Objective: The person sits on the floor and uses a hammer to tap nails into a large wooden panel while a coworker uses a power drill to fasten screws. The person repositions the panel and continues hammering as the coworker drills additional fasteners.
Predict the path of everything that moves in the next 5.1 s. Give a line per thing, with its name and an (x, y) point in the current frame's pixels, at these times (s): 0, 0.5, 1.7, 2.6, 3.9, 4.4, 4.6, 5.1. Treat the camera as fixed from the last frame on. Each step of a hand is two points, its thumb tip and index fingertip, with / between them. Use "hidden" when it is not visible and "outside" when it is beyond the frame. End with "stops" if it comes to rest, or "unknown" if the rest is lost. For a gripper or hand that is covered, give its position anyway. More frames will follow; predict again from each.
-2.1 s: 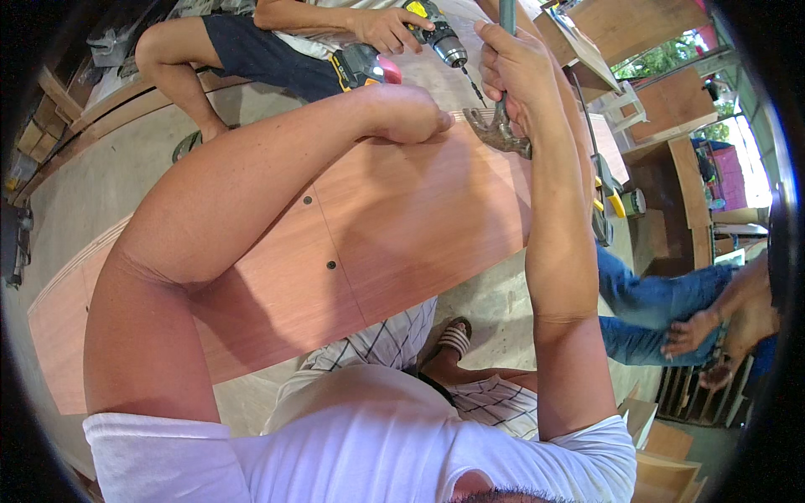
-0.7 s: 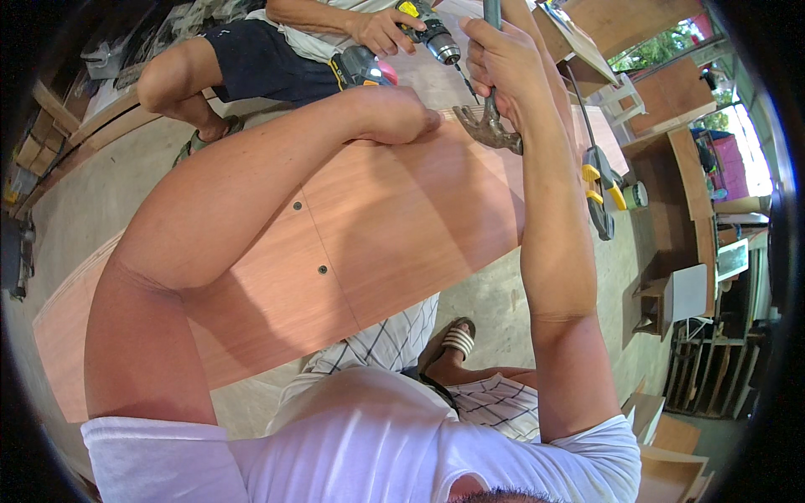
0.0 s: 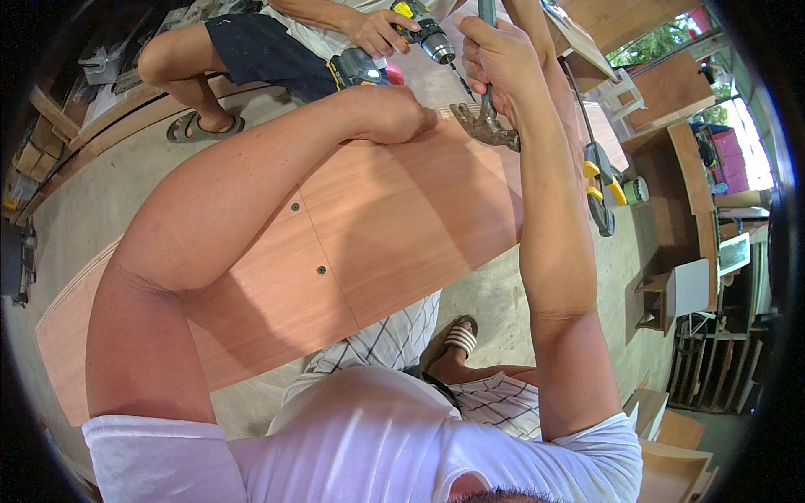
claw hammer with grey handle: (487, 73) (487, 73) (486, 70) (703, 263) (493, 275) (515, 282) stops
left hand: (438, 122)/(407, 129) (442, 124)/(407, 130) (435, 123)/(407, 130) (423, 119)/(392, 125) (377, 101)/(347, 93) (358, 81)/(309, 94) (379, 92)/(344, 82) (319, 160)/(271, 127)
right hand: (455, 19)/(462, 36) (455, 19)/(462, 37) (454, 13)/(470, 41) (724, 228)/(686, 229) (482, 272)/(481, 268) (499, 254)/(506, 242) (563, 226)/(574, 215) (537, 178)/(552, 144)

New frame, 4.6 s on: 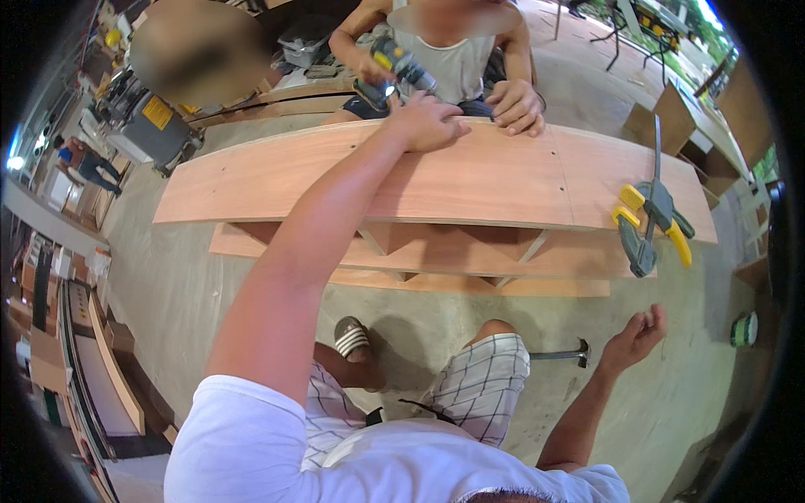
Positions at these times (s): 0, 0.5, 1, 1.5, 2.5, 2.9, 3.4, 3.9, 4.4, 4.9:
grey and yellow bar clamp: (654, 204) (656, 203) (653, 203) (674, 207) (599, 390) (574, 384) (562, 386) stops
left hand: (465, 119)/(450, 111) (408, 155)/(388, 128) (319, 144)/(303, 125) (313, 142)/(301, 124) (313, 142)/(299, 125) (311, 145)/(299, 127) (308, 146)/(296, 127) (322, 141)/(303, 123) (316, 142)/(297, 121) unknown
right hand: (636, 313)/(652, 304) (599, 227)/(626, 199) (599, 227)/(628, 203) (638, 242)/(657, 223) (580, 385)/(590, 378) (551, 378)/(556, 379) (530, 373)/(534, 377) (655, 248)/(660, 239) (599, 168)/(614, 150) (600, 163)/(615, 147)

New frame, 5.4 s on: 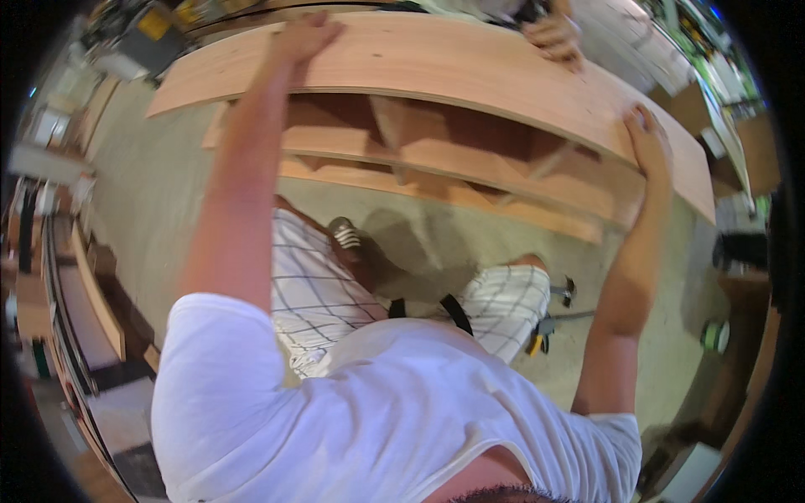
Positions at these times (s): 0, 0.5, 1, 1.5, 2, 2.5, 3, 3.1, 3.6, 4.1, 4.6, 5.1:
grey and yellow bar clamp: (546, 326) (546, 326) (546, 326) (546, 326) (552, 327) (545, 332) (552, 334) (555, 334) (559, 366) (552, 368) (552, 375) (550, 377)
left hand: (342, 27)/(323, 11) (423, 78)/(389, 43) (440, 107)/(415, 54) (383, 80)/(372, 45) (384, 82)/(368, 45) (410, 108)/(379, 56) (420, 113)/(384, 61) (420, 113)/(384, 61) (422, 113)/(385, 61) (372, 83)/(356, 50) (380, 78)/(362, 44) (392, 77)/(375, 42)
right hand: (626, 114)/(638, 104) (651, 186)/(668, 182) (525, 296)/(538, 286) (518, 325)/(536, 325) (529, 315)/(554, 326) (518, 316)/(550, 327) (526, 323)/(555, 332) (527, 325)/(556, 332) (541, 346)/(563, 364) (533, 344)/(546, 361) (530, 361)/(540, 370) (511, 373)/(520, 383)

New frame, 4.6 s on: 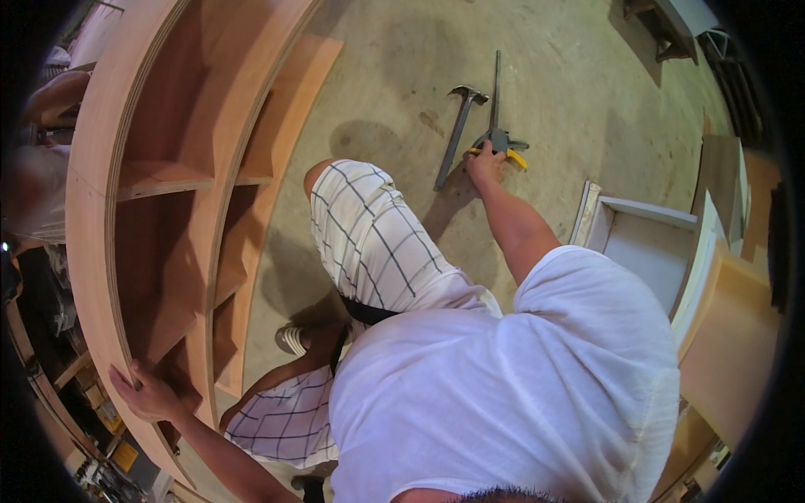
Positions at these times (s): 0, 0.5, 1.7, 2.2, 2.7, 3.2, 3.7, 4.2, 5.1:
claw hammer with grey handle: (457, 132) (457, 132) (478, 82) hidden hidden hidden hidden hidden hidden
grey and yellow bar clamp: (496, 140) (450, 177) stops
left hand: (129, 358)/(109, 365) (125, 354)/(105, 356) (104, 349)/(108, 357) (73, 254)/(83, 261) (71, 255)/(82, 260) (68, 256)/(83, 260) (69, 263)/(87, 261) stops
right hand: (470, 158)/(487, 145) (479, 184)/(496, 173) (507, 62)/(483, 66) unknown

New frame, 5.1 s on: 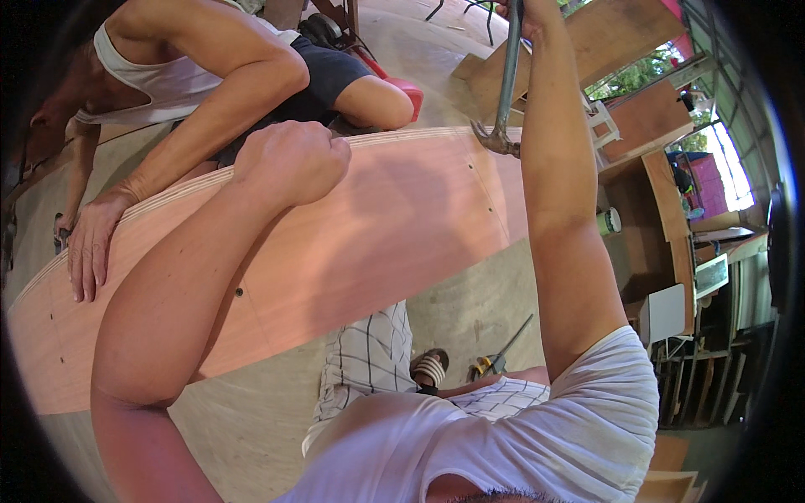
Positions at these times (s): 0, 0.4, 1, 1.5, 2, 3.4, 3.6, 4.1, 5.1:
claw hammer with grey handle: (509, 73) (511, 74) (512, 83) (511, 88) (511, 91) (514, 89) (515, 87) (516, 81) (509, 87)
left hand: (333, 139)/(314, 159) (336, 140)/(317, 156) (341, 144)/(317, 158) stops

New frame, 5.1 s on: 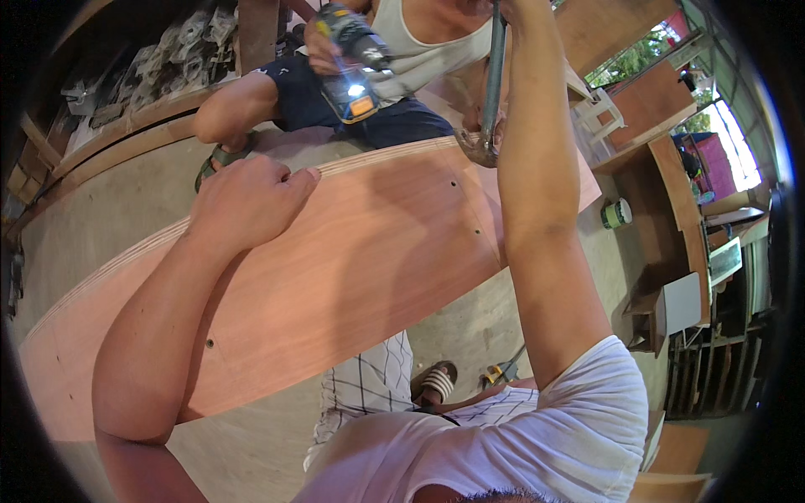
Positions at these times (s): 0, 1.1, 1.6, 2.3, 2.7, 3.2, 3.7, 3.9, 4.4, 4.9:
claw hammer with grey handle: (493, 83) (499, 76) (504, 69) stops

